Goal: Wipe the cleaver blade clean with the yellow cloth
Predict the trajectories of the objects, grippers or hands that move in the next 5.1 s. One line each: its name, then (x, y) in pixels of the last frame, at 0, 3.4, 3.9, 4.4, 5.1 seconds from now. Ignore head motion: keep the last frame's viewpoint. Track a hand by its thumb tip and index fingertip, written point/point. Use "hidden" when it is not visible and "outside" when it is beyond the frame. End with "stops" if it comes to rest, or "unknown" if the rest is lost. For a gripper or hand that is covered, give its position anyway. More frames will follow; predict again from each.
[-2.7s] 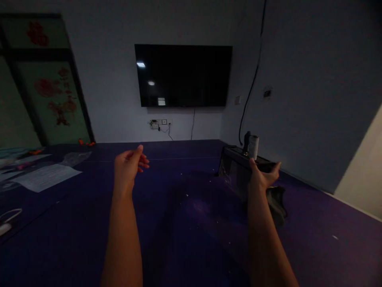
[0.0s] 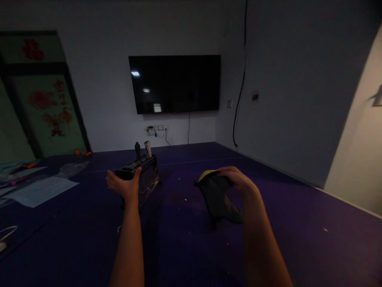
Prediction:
steel cleaver: (149, 153) (180, 207) (175, 198) (176, 202) (173, 200)
yellow and grey cloth: hidden (200, 220) hidden hidden (194, 215)
left hand: (141, 170)/(111, 169) (197, 270)/(195, 239) (185, 228)/(185, 227) (186, 226)/(186, 227) (183, 224)/(182, 227)

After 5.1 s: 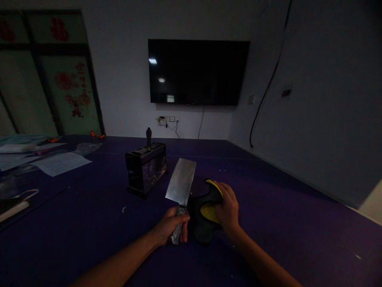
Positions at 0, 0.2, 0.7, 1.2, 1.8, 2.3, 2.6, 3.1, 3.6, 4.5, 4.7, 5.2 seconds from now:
yellow and grey cloth: (207, 211) (202, 214) (197, 213) (196, 214) (198, 214) (199, 212) (196, 208) (196, 212) (196, 213) (196, 205) (196, 205) (203, 203)
left hand: (190, 218)/(188, 220) (192, 221)/(189, 222) (191, 220)/(190, 221) (191, 220)/(192, 223) (190, 223)/(191, 222) (190, 226)/(190, 224) (190, 222)/(189, 223) (193, 222)/(190, 222) (193, 223)/(190, 222) (193, 225)/(190, 223) (193, 225)/(190, 223) (193, 220)/(190, 223)
right hand: (219, 202)/(212, 185) (212, 204)/(204, 191) (203, 213)/(190, 200) (195, 212)/(183, 208) (196, 212)/(186, 207) (200, 214)/(188, 202) (195, 215)/(184, 201) (196, 212)/(184, 206) (196, 213)/(184, 207) (202, 213)/(188, 201) (199, 217)/(188, 203) (194, 214)/(185, 209)

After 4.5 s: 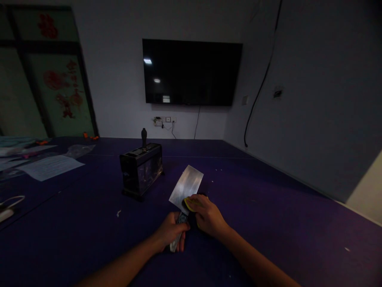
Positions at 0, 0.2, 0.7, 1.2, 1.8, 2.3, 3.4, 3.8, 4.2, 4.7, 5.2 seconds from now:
steel cleaver: (184, 195) (184, 194) (182, 193) (182, 192) (185, 193) (187, 196) (190, 200) stops
yellow and grey cloth: (193, 206) (194, 206) (201, 204) (201, 203) (196, 203) (200, 202) (209, 202) (208, 201) (210, 202) stops
left hand: (190, 227)/(188, 225) (190, 227)/(188, 224) (190, 222)/(188, 224) (192, 220)/(187, 222) (190, 225)/(188, 224) (192, 228)/(189, 226) (190, 234)/(190, 229) (191, 231)/(190, 228) (191, 231)/(189, 227) (191, 234)/(190, 228) (190, 235)/(190, 227)
right hand: (200, 214)/(185, 203) (197, 218)/(185, 204) (192, 216)/(182, 211) (194, 220)/(182, 211) (196, 212)/(184, 206) (202, 204)/(190, 196) (210, 196)/(203, 185) (205, 202)/(196, 192) (203, 202)/(195, 194) (210, 196)/(201, 188) (212, 195)/(204, 188)

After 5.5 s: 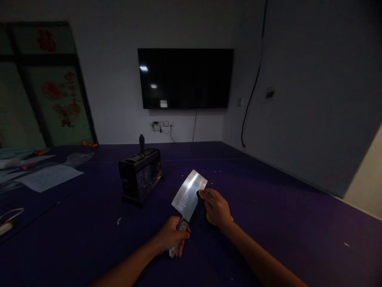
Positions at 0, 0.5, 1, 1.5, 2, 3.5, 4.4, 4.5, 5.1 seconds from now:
right hand: (207, 200)/(198, 194) (210, 196)/(202, 189) (206, 199)/(198, 194) (209, 198)/(201, 189) (205, 201)/(196, 195) (207, 199)/(200, 194) (207, 200)/(199, 194) (207, 202)/(198, 195) (214, 194)/(207, 189)

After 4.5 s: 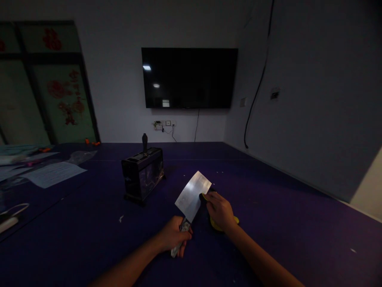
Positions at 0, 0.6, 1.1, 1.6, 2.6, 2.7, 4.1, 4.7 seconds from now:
right hand: (209, 202)/(201, 196) (216, 195)/(210, 190) (218, 194)/(211, 187) (208, 203)/(199, 197) (213, 198)/(206, 191) (210, 201)/(203, 194) (213, 198)/(204, 189) (217, 196)/(209, 187)

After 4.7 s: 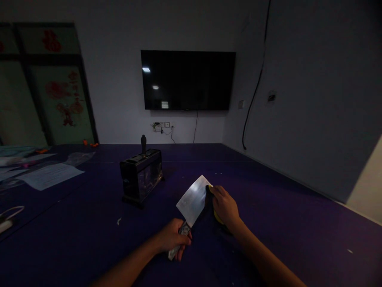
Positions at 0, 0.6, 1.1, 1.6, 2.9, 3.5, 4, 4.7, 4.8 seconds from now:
left hand: (192, 246)/(191, 239) (192, 246)/(191, 239) (193, 244)/(191, 238) (191, 241)/(190, 238) (191, 240)/(187, 243) (193, 239)/(186, 244) (191, 242)/(191, 237) (192, 241)/(186, 245) (193, 242)/(187, 245)
right hand: (215, 197)/(208, 189) (215, 196)/(208, 189) (211, 199)/(204, 191) (198, 216)/(187, 210) (195, 222)/(183, 216) (194, 224)/(182, 219) (202, 209)/(191, 202) (192, 221)/(180, 214) (192, 222)/(180, 215)

